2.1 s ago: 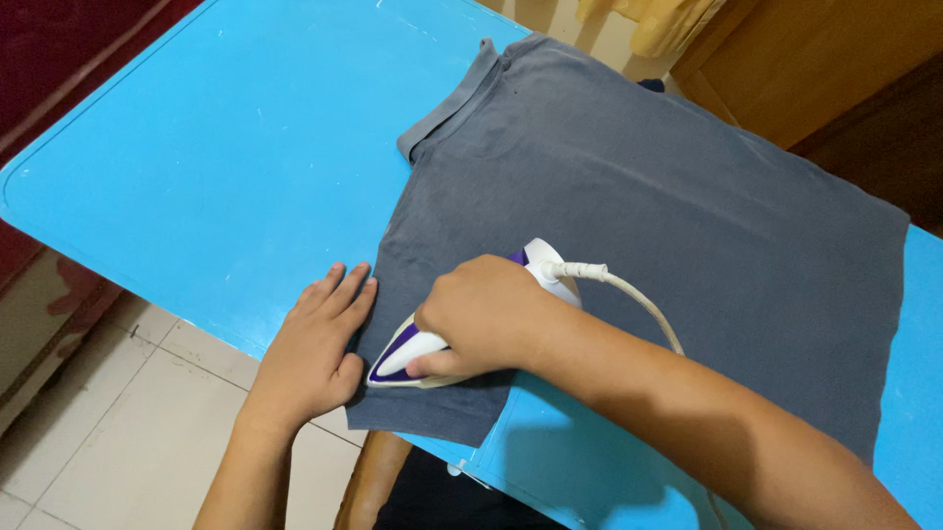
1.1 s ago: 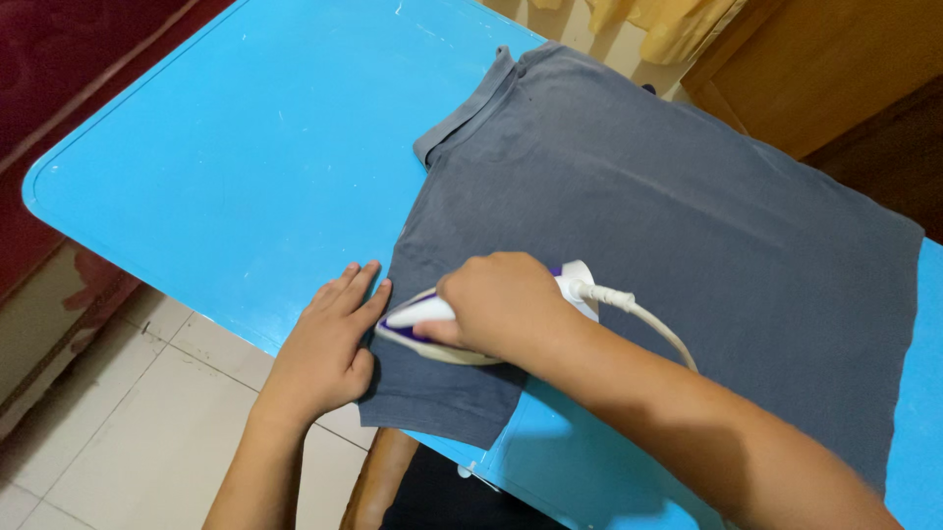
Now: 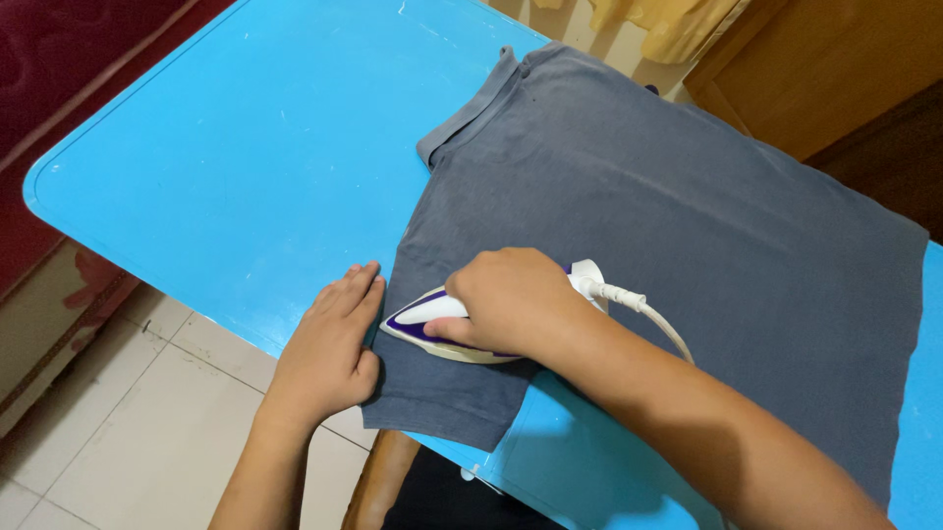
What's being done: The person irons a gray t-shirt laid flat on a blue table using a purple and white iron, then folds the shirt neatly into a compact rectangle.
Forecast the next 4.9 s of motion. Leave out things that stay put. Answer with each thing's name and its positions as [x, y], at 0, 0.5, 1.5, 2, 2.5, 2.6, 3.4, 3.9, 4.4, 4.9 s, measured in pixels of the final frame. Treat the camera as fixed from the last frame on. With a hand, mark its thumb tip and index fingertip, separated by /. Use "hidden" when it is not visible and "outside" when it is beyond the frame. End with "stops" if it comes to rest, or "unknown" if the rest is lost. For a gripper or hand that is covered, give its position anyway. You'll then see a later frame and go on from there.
purple and white iron: [494, 314] [495, 316] [492, 322] [496, 329] [503, 330] [503, 331] [513, 328] [520, 336] [539, 344] [524, 340]
left hand: [358, 351]/[376, 278] [360, 350]/[378, 279] [356, 354]/[378, 282] [356, 354]/[383, 283] [356, 356]/[383, 285] [356, 356]/[382, 285] [355, 358]/[398, 299] [352, 358]/[393, 299] [355, 355]/[392, 301] [395, 362]/[391, 292]
right hand: [431, 331]/[473, 312] [430, 331]/[470, 312] [428, 340]/[465, 318] [437, 362]/[474, 333] [457, 376]/[491, 343] [458, 383]/[492, 348] [471, 378]/[510, 343] [481, 389]/[517, 350] [498, 397]/[528, 359] [477, 378]/[511, 347]

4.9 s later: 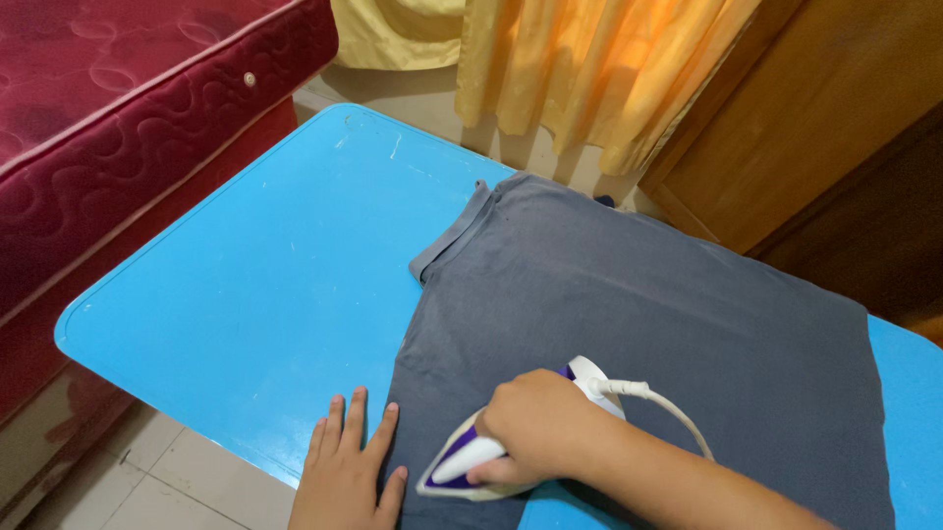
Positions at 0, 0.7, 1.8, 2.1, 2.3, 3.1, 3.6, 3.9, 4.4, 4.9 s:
purple and white iron: [519, 437] [505, 440] [520, 416] [651, 415] [715, 414] outside outside outside outside outside
gray collared t-shirt: [634, 350] [634, 350] [634, 350] [634, 350] [634, 350] [634, 350] [634, 350] [634, 350] [634, 350] [629, 385]
left hand: [398, 470]/[392, 399] [398, 481]/[388, 401] [395, 480]/[377, 400] [425, 473]/[429, 396] [459, 465]/[456, 390] [488, 486]/[475, 405] [478, 473]/[462, 403] [469, 465]/[458, 402] [474, 431]/[420, 373] [463, 390]/[413, 331]
right hand: [477, 481]/[508, 445] [447, 448]/[482, 425] [466, 416]/[500, 396] [617, 381]/[642, 391] [741, 379]/[741, 394] outside outside outside outside outside

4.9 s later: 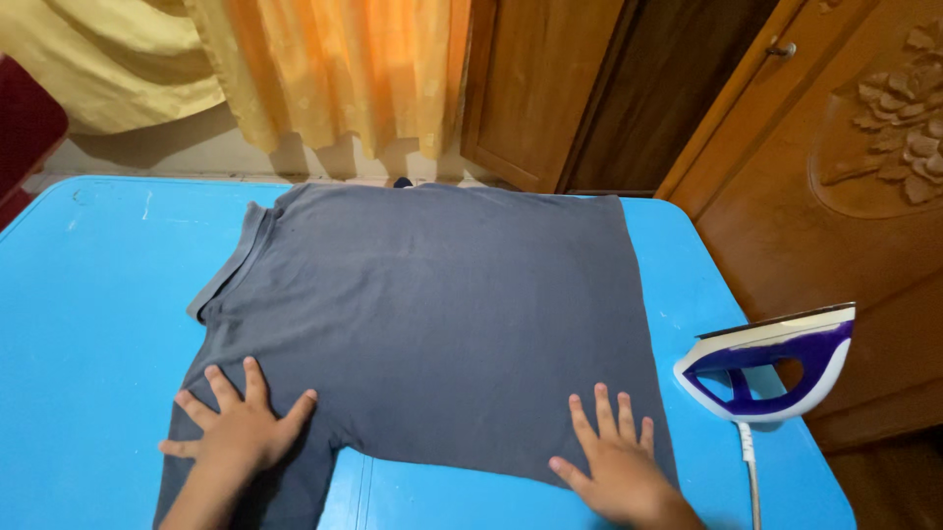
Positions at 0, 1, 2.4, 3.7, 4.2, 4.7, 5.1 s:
gray collared t-shirt: [424, 330] [425, 339] [429, 333] [448, 334] stops
left hand: [311, 395]/[247, 364] [274, 372]/[227, 338] [225, 505]/[201, 457] [304, 445]/[285, 384] [302, 468]/[281, 402] [194, 523]/[240, 479] [195, 473]/[218, 458]
right hand: [556, 465]/[575, 403] [534, 474]/[547, 404] [577, 468]/[579, 396] [584, 478]/[581, 403] [602, 509]/[591, 413] [651, 474]/[640, 457] [638, 466]/[640, 438]

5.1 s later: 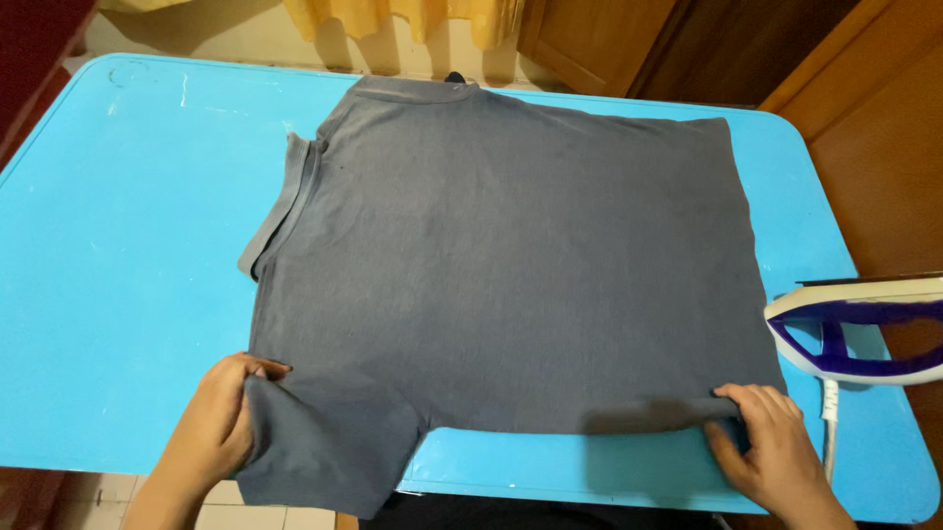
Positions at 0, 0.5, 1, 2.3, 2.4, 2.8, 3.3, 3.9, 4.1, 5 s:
gray collared t-shirt: [504, 268] [504, 260] [504, 253] [513, 270] [513, 269] [507, 256] [506, 255] [516, 244] [513, 241] [500, 232]
left hand: [246, 389]/[268, 376] [278, 384]/[276, 366] [277, 378]/[288, 376] [315, 395]/[310, 383] [312, 395]/[307, 383] [311, 397]/[303, 388] [303, 404]/[306, 391] [288, 315]/[293, 319] [306, 258]/[315, 276] [285, 311]/[272, 276]
right hand: [714, 424]/[720, 395] [768, 425]/[751, 391] [744, 406]/[722, 372] [726, 421]/[733, 410] [724, 417]/[731, 410] [724, 391]/[726, 395] [734, 390]/[732, 398] [745, 339]/[738, 319] [730, 308]/[726, 296] [715, 283]/[746, 276]

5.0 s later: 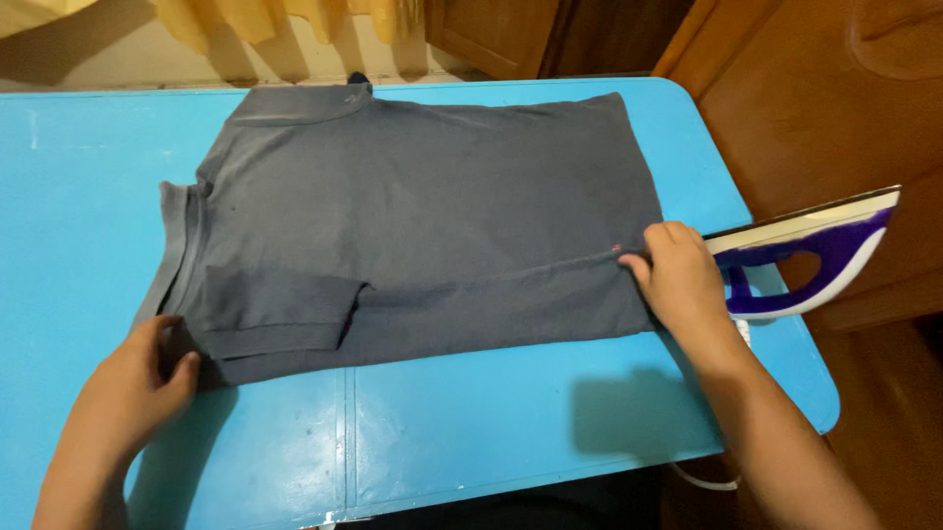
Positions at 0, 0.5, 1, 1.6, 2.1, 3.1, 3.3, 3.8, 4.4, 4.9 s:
gray collared t-shirt: [415, 236] [415, 234] [424, 245] [436, 244] [435, 244] [436, 245] [435, 247] [432, 293] [435, 291] [434, 277]
left hand: [191, 358]/[171, 322] [162, 365]/[170, 323] [165, 383]/[179, 342] [243, 350]/[199, 308] [178, 366]/[140, 332] [179, 370]/[148, 353] [171, 382]/[146, 361] [197, 422]/[143, 392] [235, 345]/[219, 319] [196, 379]/[235, 335]
right hand: [625, 257]/[651, 246] [667, 325]/[698, 295] [695, 337]/[704, 316] [596, 332]/[613, 271] [602, 350]/[622, 281] [585, 318]/[591, 263] [587, 323]/[594, 267] [600, 363]/[605, 305] [380, 380]/[340, 355] [344, 341]/[337, 335]

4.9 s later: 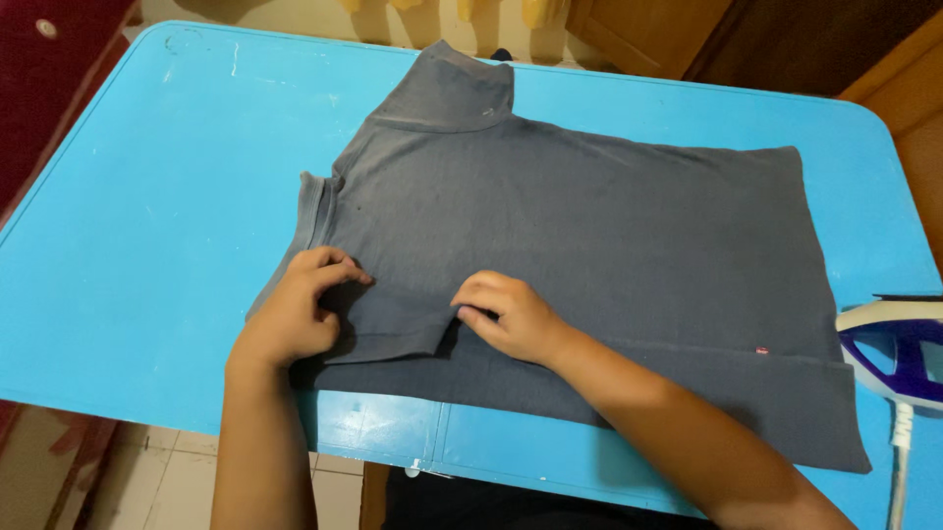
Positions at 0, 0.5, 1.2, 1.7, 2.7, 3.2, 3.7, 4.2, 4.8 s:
left hand: [326, 315]/[365, 283] [340, 278]/[353, 265] [344, 259]/[355, 247] [336, 261]/[336, 242] [446, 326]/[415, 265] [450, 345]/[426, 270] [536, 395]/[548, 335] [533, 404]/[535, 323] [531, 407]/[532, 323]
right hand: [460, 315]/[454, 307] [467, 318]/[464, 303] [474, 295]/[474, 282] [593, 363]/[607, 295] [700, 386]/[771, 350] [704, 391]/[762, 344] [578, 405]/[590, 343] [683, 426]/[708, 353] [730, 440]/[782, 358]

